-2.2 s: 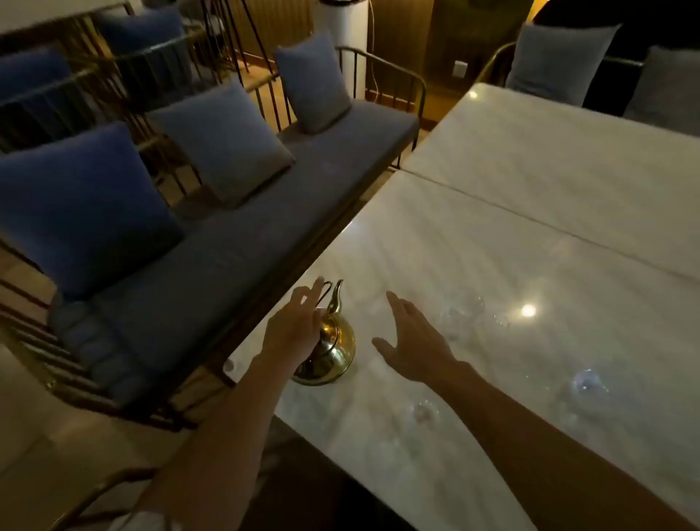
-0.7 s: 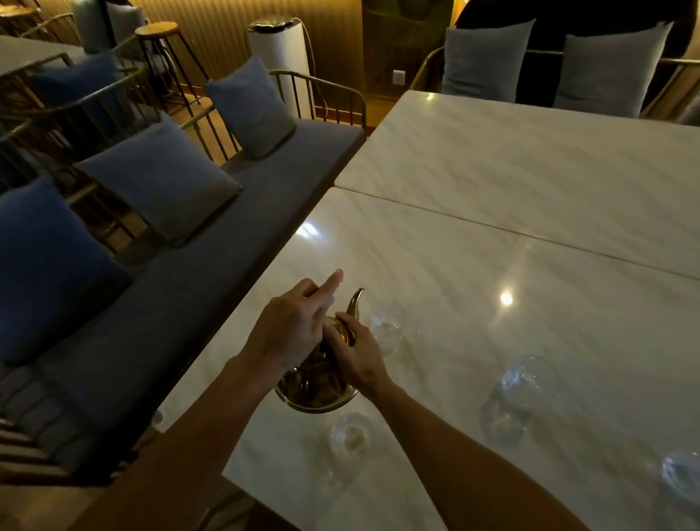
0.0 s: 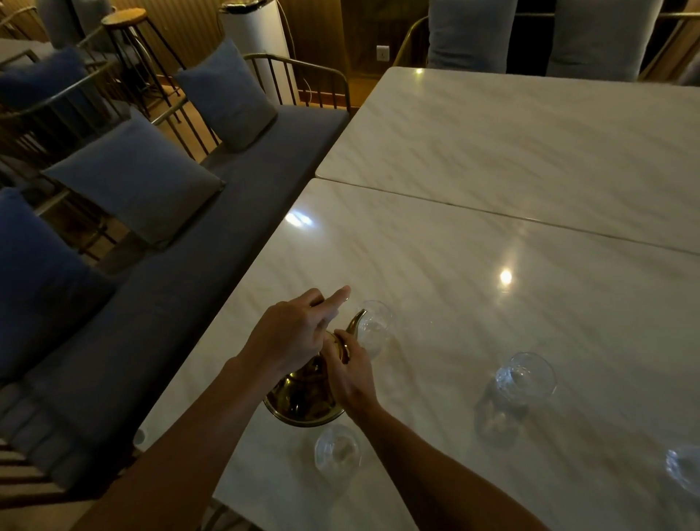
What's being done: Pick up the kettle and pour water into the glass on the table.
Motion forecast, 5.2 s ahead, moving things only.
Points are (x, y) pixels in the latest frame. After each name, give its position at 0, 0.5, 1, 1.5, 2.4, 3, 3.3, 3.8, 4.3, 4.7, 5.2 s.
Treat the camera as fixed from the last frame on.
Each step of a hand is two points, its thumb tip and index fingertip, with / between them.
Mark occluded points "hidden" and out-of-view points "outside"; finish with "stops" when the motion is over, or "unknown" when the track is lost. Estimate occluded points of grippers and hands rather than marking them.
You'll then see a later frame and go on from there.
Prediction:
gold metal kettle: (307, 383) (308, 384) (307, 385) (305, 385) (301, 384) (297, 387) (295, 392) (301, 395) (280, 477) outside outside
left hand: (337, 315)/(347, 283) (338, 315)/(350, 285) (341, 310)/(353, 280) (341, 307)/(353, 276) (337, 302)/(350, 272) (334, 305)/(347, 273) (332, 309)/(345, 276) (314, 327)/(322, 287) (277, 408)/(281, 353) (259, 512)/(268, 447) outside/(282, 486)
right hand: (321, 333)/(330, 327) (324, 336)/(334, 332) (322, 332)/(331, 332) (324, 333)/(332, 332) (320, 331)/(327, 330) (320, 334)/(325, 334) (315, 335)/(322, 336) (305, 342)/(320, 328) (281, 409)/(304, 373) (262, 500)/(293, 447) outside/(287, 500)

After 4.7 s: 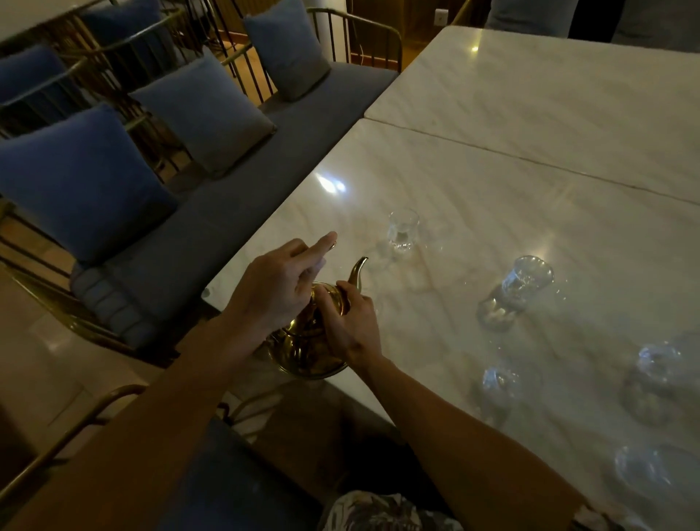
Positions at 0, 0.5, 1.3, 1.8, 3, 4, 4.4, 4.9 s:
gold metal kettle: (310, 335) (305, 377) (304, 382) (303, 379) (308, 373) (307, 375) (306, 379) (319, 374)
left hand: (323, 261)/(331, 227) (324, 303)/(333, 271) (330, 296)/(339, 268) (330, 292)/(340, 263) (337, 283)/(347, 254) (337, 287)/(347, 258) (332, 293)/(342, 261) (337, 295)/(346, 256)
right hand: (316, 287)/(334, 280) (310, 323)/(324, 324) (318, 328)/(322, 334) (320, 326)/(321, 333) (325, 318)/(325, 327) (324, 321)/(322, 333) (319, 323)/(321, 331) (320, 313)/(330, 311)

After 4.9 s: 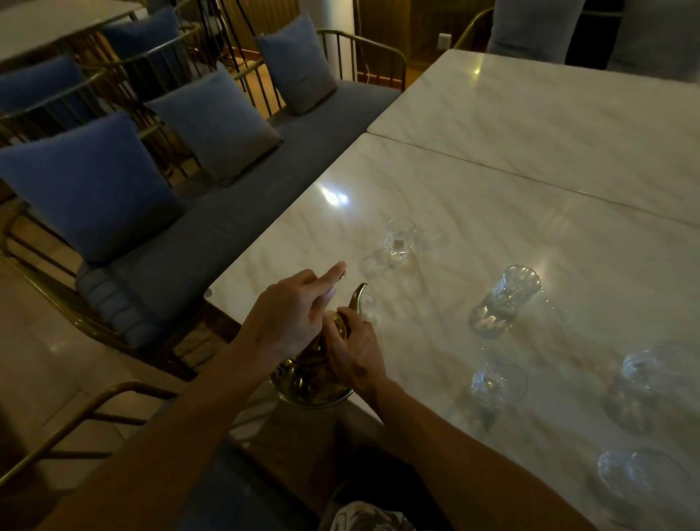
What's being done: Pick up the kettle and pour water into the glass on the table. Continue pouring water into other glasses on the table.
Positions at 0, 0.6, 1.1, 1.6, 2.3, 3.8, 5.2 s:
gold metal kettle: (314, 366) (442, 313) (491, 315) (489, 313) (491, 311) (493, 309) (490, 347)
left hand: (333, 290)/(342, 255) (491, 231)/(512, 200) (553, 235)/(572, 212) (551, 236)/(565, 217) (552, 236)/(565, 218) (554, 235)/(568, 215) (536, 270)/(552, 233)
right hand: (316, 308)/(327, 310) (459, 259)/(451, 265) (508, 269)/(495, 280) (508, 267)/(488, 287) (513, 263)/(490, 284) (516, 260)/(486, 285) (488, 292)/(488, 290)

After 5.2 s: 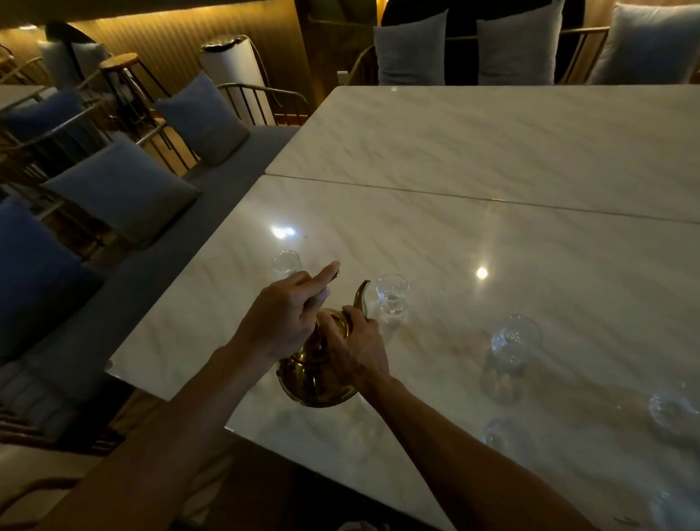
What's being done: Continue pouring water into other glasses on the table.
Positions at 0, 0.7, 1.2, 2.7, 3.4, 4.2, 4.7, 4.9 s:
gold metal kettle: (319, 363) (304, 479) (310, 483) (315, 483) (316, 481) (316, 485) (325, 493) (330, 492)
left hand: (326, 289)/(336, 254) (326, 381)/(339, 346) (343, 374)/(355, 346) (346, 374)/(356, 345) (346, 371)/(356, 342) (346, 376)/(357, 347) (334, 396)/(341, 357) (335, 398)/(341, 355)
right hand: (320, 313)/(339, 307) (311, 403)/(328, 406) (321, 411)/(325, 425) (325, 410)/(327, 422) (324, 407)/(326, 425) (326, 413)/(325, 430) (318, 421)/(332, 419) (320, 419)/(334, 406)

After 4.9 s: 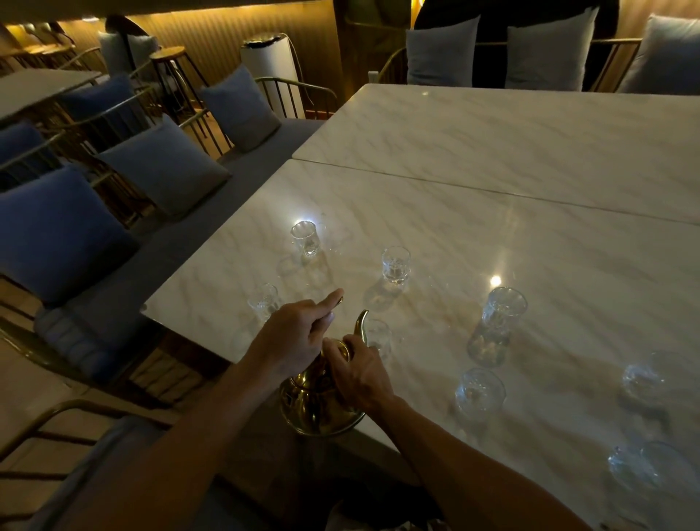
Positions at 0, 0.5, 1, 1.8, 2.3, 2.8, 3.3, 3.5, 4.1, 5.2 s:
gold metal kettle: (322, 391) (379, 355) (447, 330) (453, 326) stops
left hand: (332, 312)/(340, 280) (403, 267)/(414, 237) (501, 249)/(516, 228) (509, 257)/(520, 243) (503, 258)/(515, 248) (507, 256)/(519, 245) stops
right hand: (319, 333)/(333, 341) (381, 292)/(384, 306) (465, 278)/(458, 298) (479, 277)/(458, 309) stops

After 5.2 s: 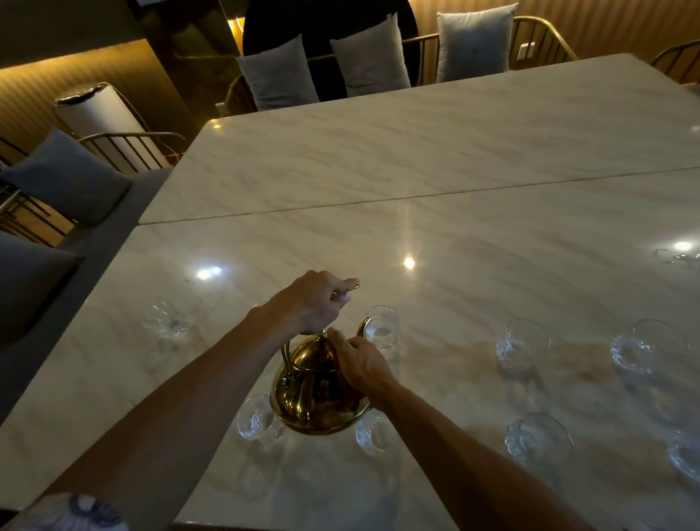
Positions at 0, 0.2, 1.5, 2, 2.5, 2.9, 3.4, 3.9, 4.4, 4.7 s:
gold metal kettle: (319, 384) (320, 386) outside outside outside outside outside outside stops
left hand: (347, 293)/(358, 273) (346, 293)/(357, 271) (326, 435)/(332, 391) (362, 465)/(359, 423) (365, 452)/(361, 412) (362, 451)/(359, 412) (358, 453)/(354, 416) stops
right hand: (329, 324)/(330, 358) (328, 323)/(332, 354) (313, 469)/(327, 466) (351, 507)/outside (360, 498)/(369, 530) (357, 497)/outside stops

